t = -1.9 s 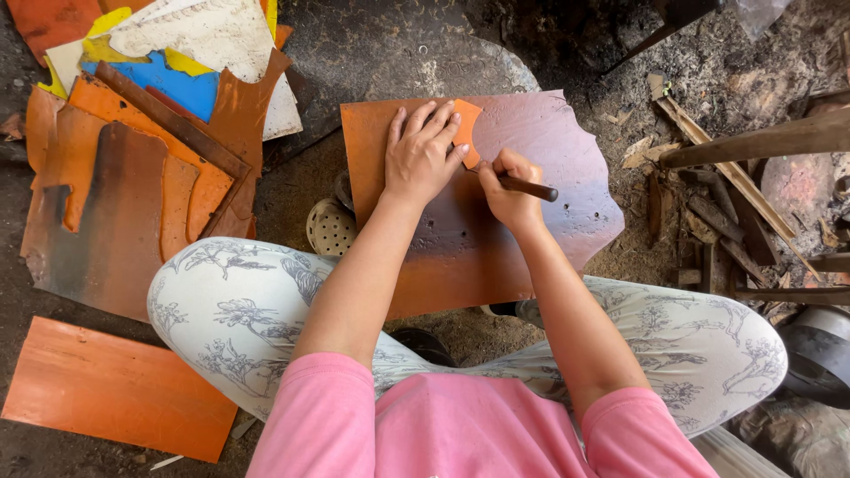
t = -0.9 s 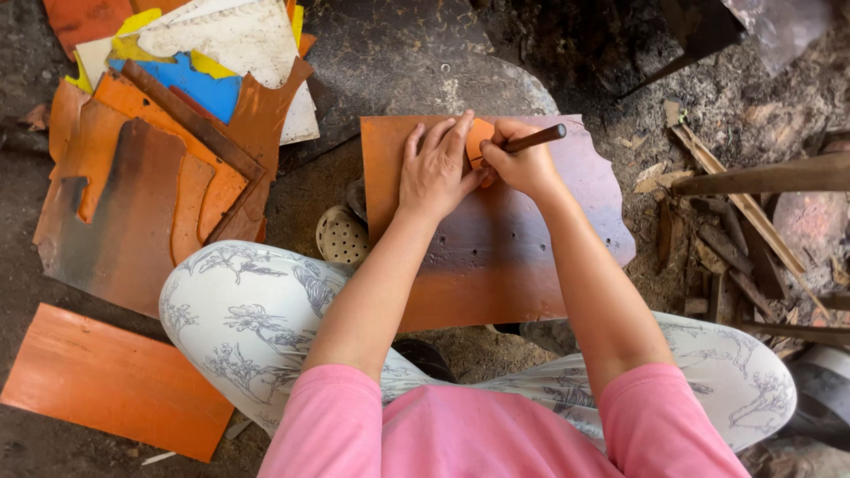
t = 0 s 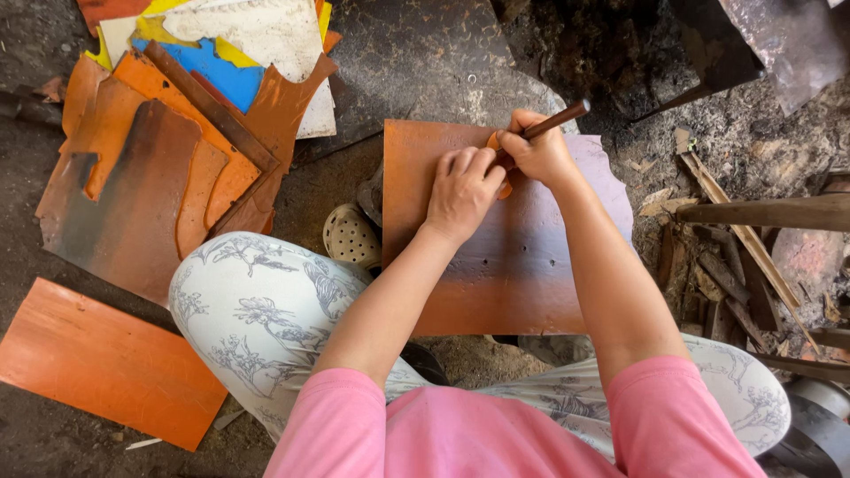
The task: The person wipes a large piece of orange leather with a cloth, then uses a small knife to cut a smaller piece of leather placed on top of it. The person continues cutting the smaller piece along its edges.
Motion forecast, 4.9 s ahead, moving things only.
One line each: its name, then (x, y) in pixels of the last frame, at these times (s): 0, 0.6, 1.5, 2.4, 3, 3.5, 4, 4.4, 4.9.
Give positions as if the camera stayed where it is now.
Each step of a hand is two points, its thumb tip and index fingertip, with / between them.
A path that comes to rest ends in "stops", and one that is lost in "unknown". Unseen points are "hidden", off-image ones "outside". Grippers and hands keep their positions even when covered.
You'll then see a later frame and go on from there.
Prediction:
large orange leather sheet with dark stripe: (498, 230) (498, 230) (498, 230) (498, 230) (496, 228) (476, 227) stops
small curved orange leather piece: (499, 159) (496, 163) (495, 161) (493, 150) (550, 158) (518, 168) (518, 165) (522, 179) (513, 173)
wooden-handled pointed knife tool: (545, 126) (519, 106) (551, 111) (484, 200) (533, 190) (516, 210) (510, 209) (550, 195) (612, 174)
left hand: (499, 184)/(496, 170) (501, 189)/(500, 183) (491, 189)/(493, 179) (434, 157)/(434, 138) (402, 231)/(371, 182) (352, 198)/(322, 157) (364, 183)/(354, 161) (451, 201)/(455, 184) (518, 205)/(521, 168)
right hand: (500, 133)/(515, 142) (488, 125)/(511, 132) (507, 113)/(526, 127) (490, 177)/(505, 177) (546, 178)/(562, 187) (515, 190)/(535, 191) (532, 186)/(532, 183) (562, 174)/(574, 188) (567, 173)/(566, 182)

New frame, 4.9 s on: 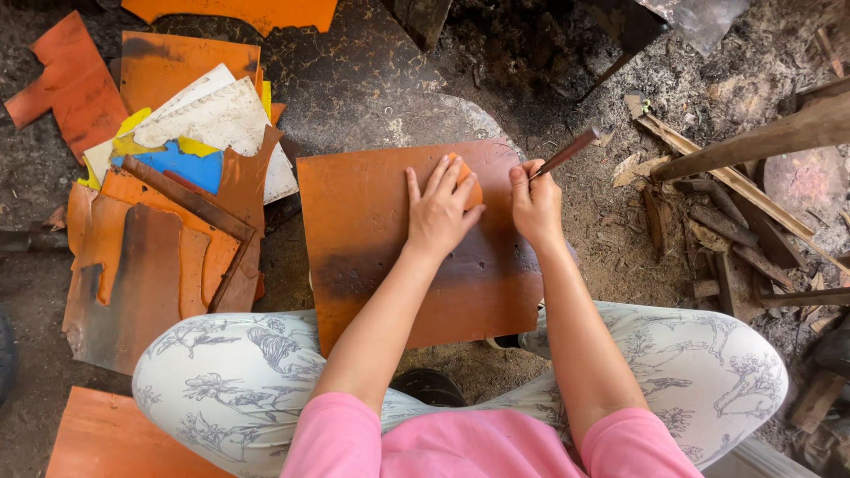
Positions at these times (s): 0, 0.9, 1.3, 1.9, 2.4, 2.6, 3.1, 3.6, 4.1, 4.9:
small curved orange leather piece: (466, 182) (451, 175) (446, 174) (447, 173) (446, 162) (460, 152) (457, 172) (448, 175) (451, 171) (445, 180)
wooden-handled pointed knife tool: (558, 158) (464, 225) (459, 224) (460, 223) (446, 182) (455, 170) (466, 212) (462, 205) (542, 189) (485, 192)
left hand: (480, 210)/(472, 175) (423, 202)/(417, 176) (423, 201)/(415, 178) (415, 196)/(410, 173) (386, 184)/(381, 159) (388, 182)/(383, 158) (386, 185)/(381, 162) (394, 186)/(393, 167) (456, 206)/(459, 175) (445, 215)/(424, 168)
right hand: (516, 168)/(519, 177) (448, 212)/(461, 195) (449, 207)/(459, 196) (453, 203)/(464, 192) (445, 176)/(466, 157) (464, 155)/(479, 151) (458, 198)/(475, 183) (456, 187)/(475, 183) (510, 169)/(510, 179) (462, 172)/(462, 166)

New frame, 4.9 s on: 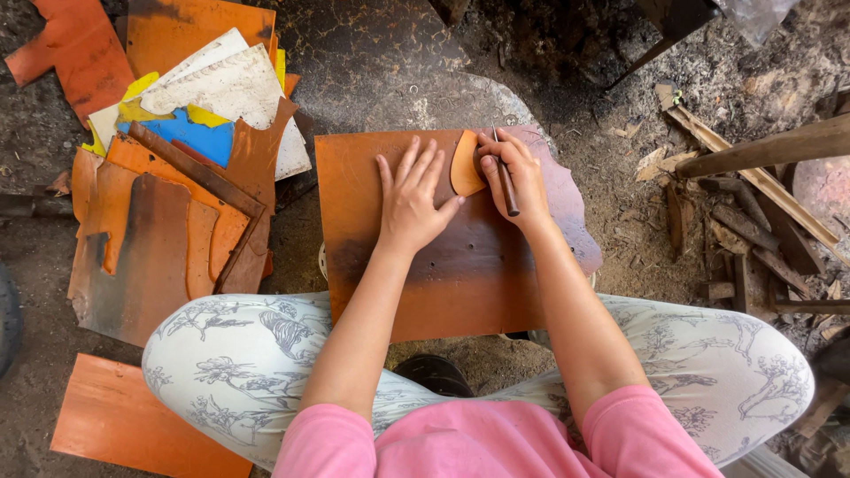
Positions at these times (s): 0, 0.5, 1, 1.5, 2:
wooden-handled pointed knife tool: (506, 179) (552, 136) (530, 115) (532, 122) (524, 168)
left hand: (462, 201)/(444, 151) (476, 196)/(469, 156) (466, 195)/(468, 160) (466, 194)/(468, 157) (470, 192)/(474, 156)
right hand: (484, 157)/(484, 151) (520, 115)/(525, 127) (492, 102)/(508, 123) (497, 111)/(513, 129) (492, 140)/(508, 158)

